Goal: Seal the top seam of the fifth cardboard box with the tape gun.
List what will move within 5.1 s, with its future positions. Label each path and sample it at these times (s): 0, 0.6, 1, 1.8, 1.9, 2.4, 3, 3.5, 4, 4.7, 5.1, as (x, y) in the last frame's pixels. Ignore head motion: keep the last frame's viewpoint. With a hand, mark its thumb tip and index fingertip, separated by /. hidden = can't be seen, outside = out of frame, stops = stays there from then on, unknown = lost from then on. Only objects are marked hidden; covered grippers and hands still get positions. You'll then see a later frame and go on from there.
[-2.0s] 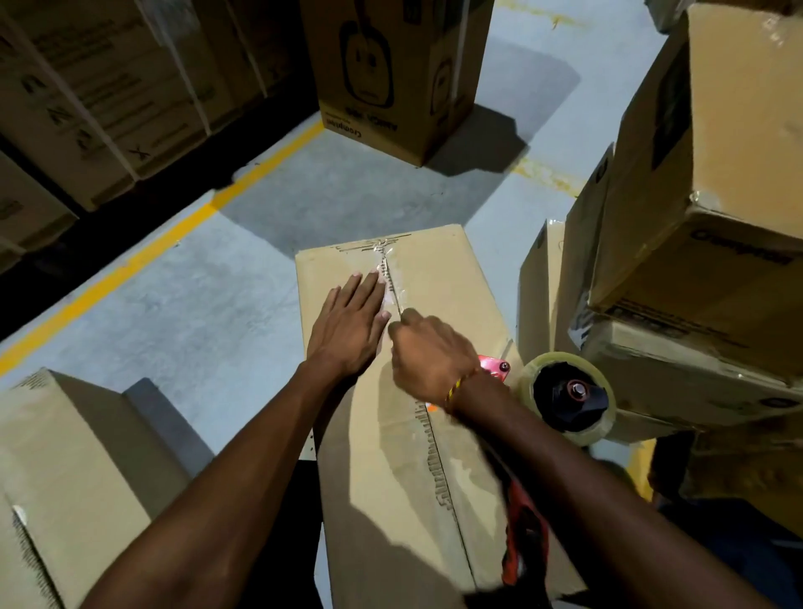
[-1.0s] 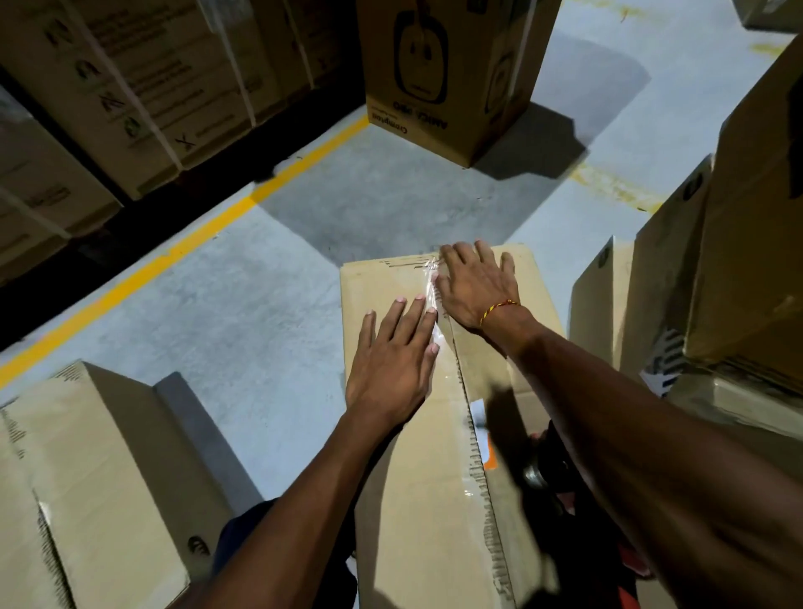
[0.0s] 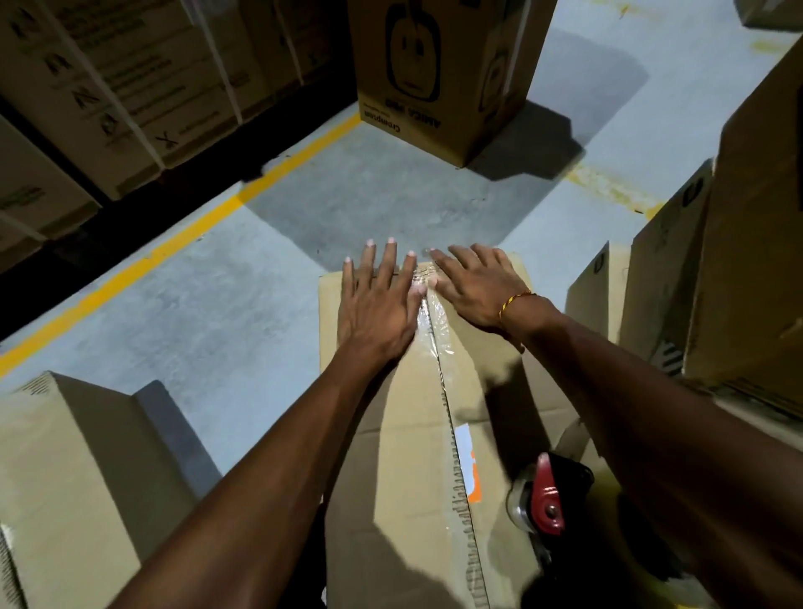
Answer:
tan cardboard box with white and orange label: (445, 433) (445, 433) (445, 433) (445, 433) (445, 433) (445, 460) (471, 437) (463, 398) (482, 399) (494, 447) (494, 447)
red and black tape gun with clear tape roll: (571, 515) (571, 515) (591, 530) (584, 509) (581, 503) (599, 464) (588, 413) (555, 408) (539, 418) (492, 398) (481, 415)
left hand: (416, 284)/(409, 252) (471, 486)/(464, 415) (474, 540)/(484, 508) (589, 539)/(543, 475) (580, 533)/(517, 457) (455, 493)/(407, 429) (441, 449)/(383, 403) (371, 402)/(337, 365) (350, 472)/(324, 446) (416, 474)/(396, 437) (446, 537)/(430, 499)
right hand: (435, 278)/(435, 251) (478, 407)/(488, 374) (562, 511)/(550, 491) outside outside (616, 608)/outside (622, 548)/(643, 536) (581, 538)/(612, 549) (565, 580)/(575, 543) (540, 573)/(561, 554) outside

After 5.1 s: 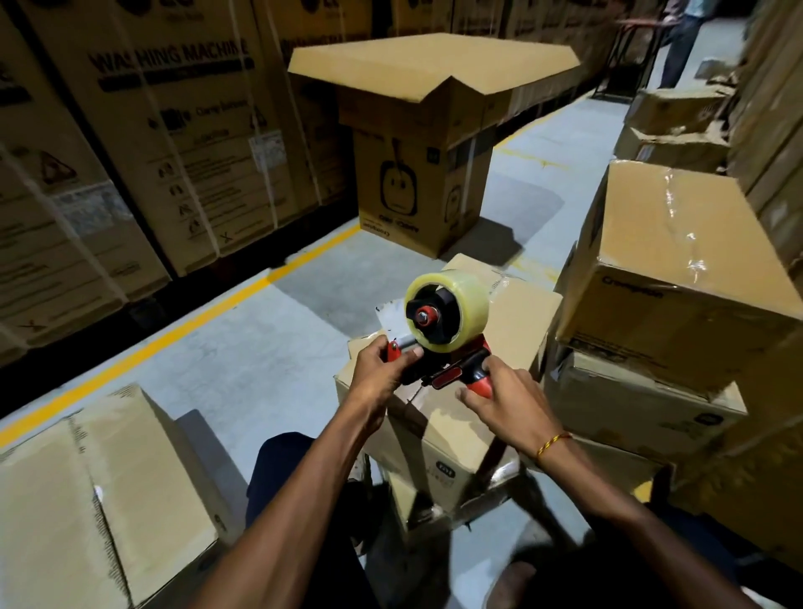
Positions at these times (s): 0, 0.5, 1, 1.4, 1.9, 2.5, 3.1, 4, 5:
red and black tape gun with clear tape roll: (439, 337) (422, 337) (420, 321) (423, 323) (428, 313) (427, 326) (425, 326) (419, 388) (416, 403)
left hand: (421, 352)/(414, 343) (404, 356)/(403, 344) (385, 339)/(394, 344) (399, 369)/(412, 363) (398, 364)/(400, 363) (393, 370)/(397, 348) (380, 374)/(391, 350) (325, 372)/(327, 378) (335, 374)/(328, 386)
right hand: (456, 385)/(479, 375) (443, 407)/(446, 353) (456, 386)/(448, 334) (464, 378)/(455, 325) (465, 363)/(458, 315) (470, 372)/(461, 320) (467, 377)/(457, 326) (456, 436)/(442, 390) (455, 445)/(438, 404)

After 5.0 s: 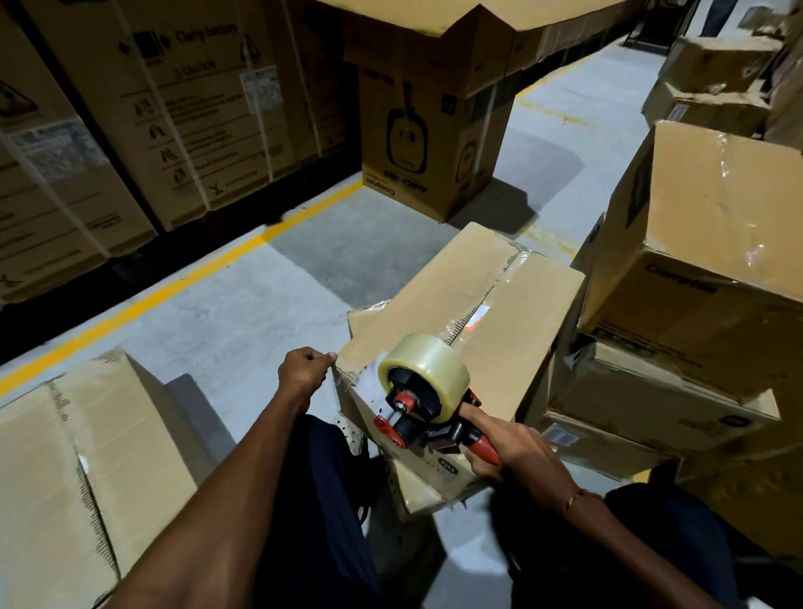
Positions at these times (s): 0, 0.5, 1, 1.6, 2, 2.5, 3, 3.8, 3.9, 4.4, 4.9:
red and black tape gun with clear tape roll: (424, 399) (420, 400) (420, 400) (409, 394) (400, 392) (424, 409) (430, 410) (427, 408) (426, 406) (416, 365) (414, 367)
left hand: (334, 355)/(326, 369) (334, 359)/(332, 362) (336, 353)/(332, 373) (379, 393)/(350, 342) (368, 398)/(348, 346) (362, 387)/(349, 343) (377, 415)/(368, 418) (382, 404)/(395, 405) (383, 398)/(396, 402) (382, 357)/(387, 358) (384, 362)/(392, 356)
right hand: (466, 449)/(450, 403) (463, 452)/(448, 403) (462, 447)/(447, 397) (460, 443)/(438, 388) (458, 437)/(429, 391) (490, 457)/(454, 406) (486, 464)/(459, 408) (487, 459)/(459, 406) (489, 459)/(458, 408) (461, 418)/(443, 370) (459, 421)/(442, 371)

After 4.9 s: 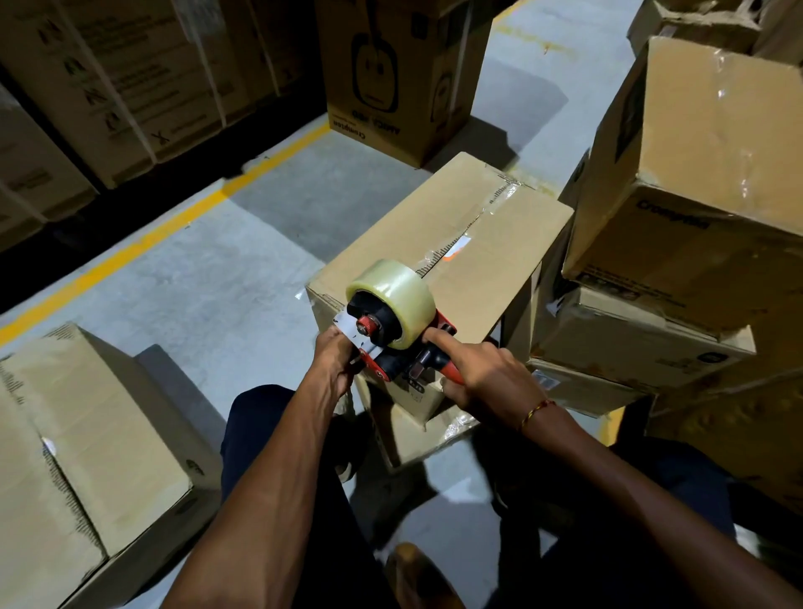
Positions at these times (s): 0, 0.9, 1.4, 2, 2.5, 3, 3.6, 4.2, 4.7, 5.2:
red and black tape gun with clear tape roll: (391, 325) (413, 341) (418, 344) (440, 351) (437, 353) (464, 370) (458, 373) (453, 355) stops
left hand: (360, 321)/(368, 314) (350, 337)/(370, 329) (368, 357)/(387, 352) (398, 335)/(396, 352) (392, 334)/(394, 348) (399, 353)/(385, 359) (404, 368)/(409, 368) (393, 349)/(386, 347) (354, 326)/(354, 352) (468, 292)/(439, 314)
right hand: (441, 379)/(422, 328) (464, 389)/(444, 341) (468, 392)/(465, 334) (494, 402)/(483, 342) (492, 404)/(480, 343) (520, 414)/(508, 355) (527, 414)/(505, 357) (512, 399)/(497, 344) (512, 402)/(496, 345) (504, 398)/(490, 347)

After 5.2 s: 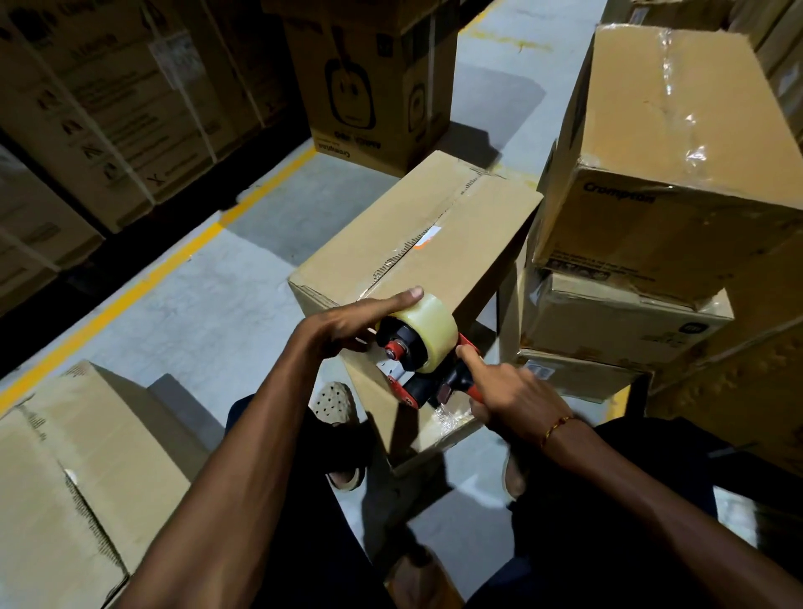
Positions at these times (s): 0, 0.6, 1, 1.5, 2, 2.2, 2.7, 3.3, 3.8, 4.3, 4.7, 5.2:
tan cardboard box with white and orange label: (415, 267) (415, 267) (415, 267) (397, 269) (393, 261) (396, 260) (402, 267) stops
red and black tape gun with clear tape roll: (419, 354) (453, 348) (480, 309) (442, 293) (387, 273) (387, 273) (399, 279) (393, 277) stops
left hand: (420, 288)/(408, 313) (379, 333)/(380, 337) (427, 363)/(390, 334) (372, 365)/(351, 348) (311, 326)/(327, 347) (311, 321)/(330, 341) (327, 345)/(349, 364) (357, 374)/(355, 376) (365, 383)/(364, 378) (311, 355)/(330, 369) (320, 345)/(338, 356) (346, 373)/(347, 377)
right hand: (472, 386)/(454, 339) (498, 395)/(488, 341) (508, 365)/(509, 319) (459, 350)/(467, 306) (397, 319)/(408, 286) (395, 320)/(404, 290) stops

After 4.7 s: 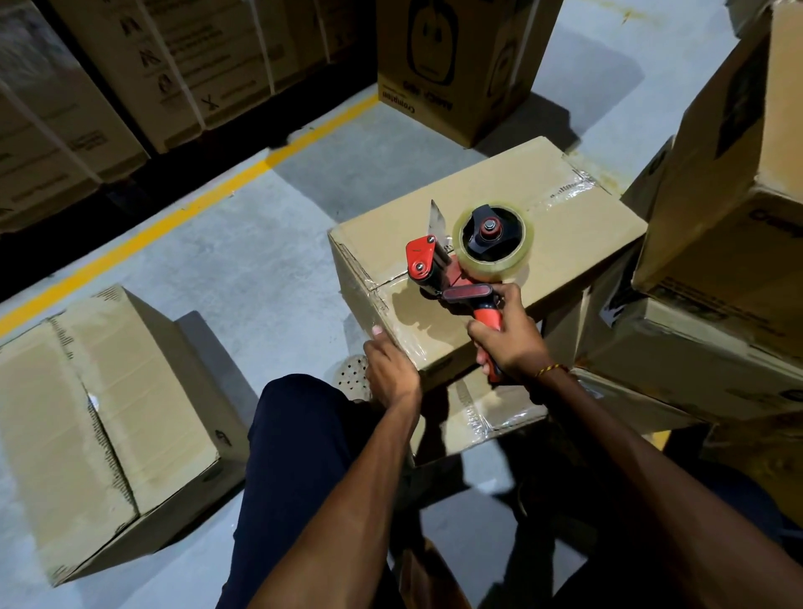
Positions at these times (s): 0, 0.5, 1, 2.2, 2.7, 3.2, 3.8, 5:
red and black tape gun with clear tape roll: (473, 269) (472, 270) (473, 272) (466, 242) (438, 217) (459, 210) stops
left hand: (373, 329)/(387, 342) (396, 366)/(398, 371) (430, 374)/(409, 387) (368, 312)/(374, 328) (366, 313)/(374, 329) (413, 301)/(369, 283) (396, 289)/(350, 262) (350, 248)/(326, 249)
right hand: (470, 322)/(485, 293) (471, 322)/(484, 293) (472, 325)/(484, 292) (470, 305)/(494, 266) (456, 275)/(470, 230) (465, 268)/(484, 228) (468, 268)/(488, 227) (468, 268)/(491, 224)

